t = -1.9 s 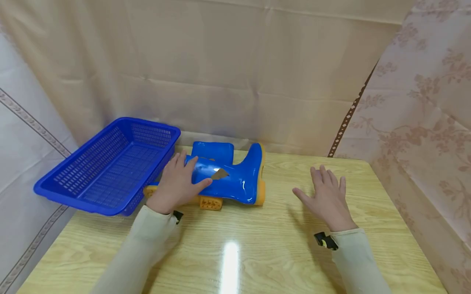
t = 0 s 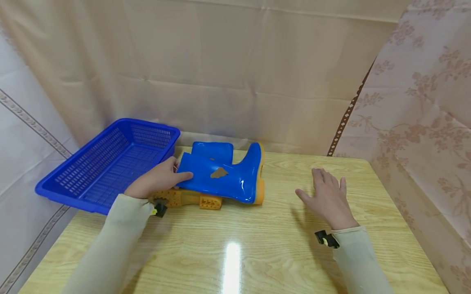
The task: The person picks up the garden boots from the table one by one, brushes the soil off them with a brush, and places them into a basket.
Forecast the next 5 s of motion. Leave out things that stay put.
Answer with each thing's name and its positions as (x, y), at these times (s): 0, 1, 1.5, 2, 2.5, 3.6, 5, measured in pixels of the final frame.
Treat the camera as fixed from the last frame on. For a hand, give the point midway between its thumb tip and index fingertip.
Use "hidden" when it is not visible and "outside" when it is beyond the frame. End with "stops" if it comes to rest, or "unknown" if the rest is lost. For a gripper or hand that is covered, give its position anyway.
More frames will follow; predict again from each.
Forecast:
blue rubber boot with yellow sole: (228, 179) (228, 176) (235, 159) (246, 158) stops
pink handled scrub brush: hidden hidden hidden (319, 182) (319, 182) (317, 188) (308, 164)
left hand: (187, 173) (199, 166) (210, 139) (224, 153) stops
right hand: (305, 179) (305, 180) (304, 180) (303, 182) (303, 182) (321, 197) (309, 177)

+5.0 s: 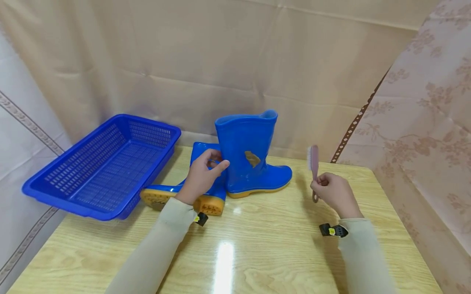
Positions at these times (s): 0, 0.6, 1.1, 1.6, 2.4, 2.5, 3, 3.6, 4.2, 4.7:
pink handled scrub brush: (314, 171) (296, 160) (279, 162) (272, 166) (273, 170) (273, 170) (270, 167) (272, 172) (274, 167) (275, 171)
right hand: (314, 185) (298, 170) (289, 173) (282, 172) (281, 175) (282, 175) (279, 174) (280, 176) stops

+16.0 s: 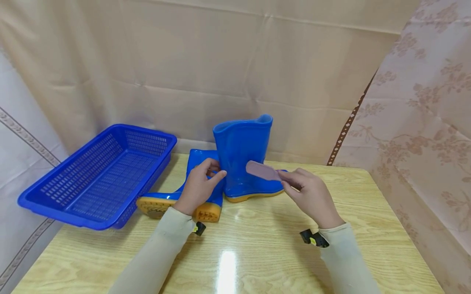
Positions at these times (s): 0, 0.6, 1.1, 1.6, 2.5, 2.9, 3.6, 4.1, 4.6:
pink handled scrub brush: (273, 175) (274, 173) (271, 171) (275, 171) (275, 176) (285, 161) (292, 161) (294, 160) (296, 159)
right hand: (281, 179) (281, 178) (280, 177) (284, 176) (289, 187) (293, 178) (298, 173) (300, 172) (302, 172)

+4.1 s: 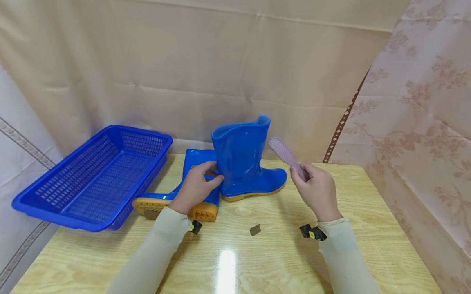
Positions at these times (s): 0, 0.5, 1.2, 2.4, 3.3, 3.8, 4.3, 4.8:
blue rubber boot with yellow sole: (242, 164) (245, 165) (245, 157) (246, 144) (247, 157) stops
pink handled scrub brush: (288, 158) (290, 158) (295, 156) (302, 152) (302, 152) (299, 154) stops
left hand: (224, 170) (225, 174) (224, 157) (225, 141) (225, 146) (226, 147) (231, 161) (271, 194)
right hand: (294, 171) (297, 170) (300, 168) (306, 165) (306, 165) stops

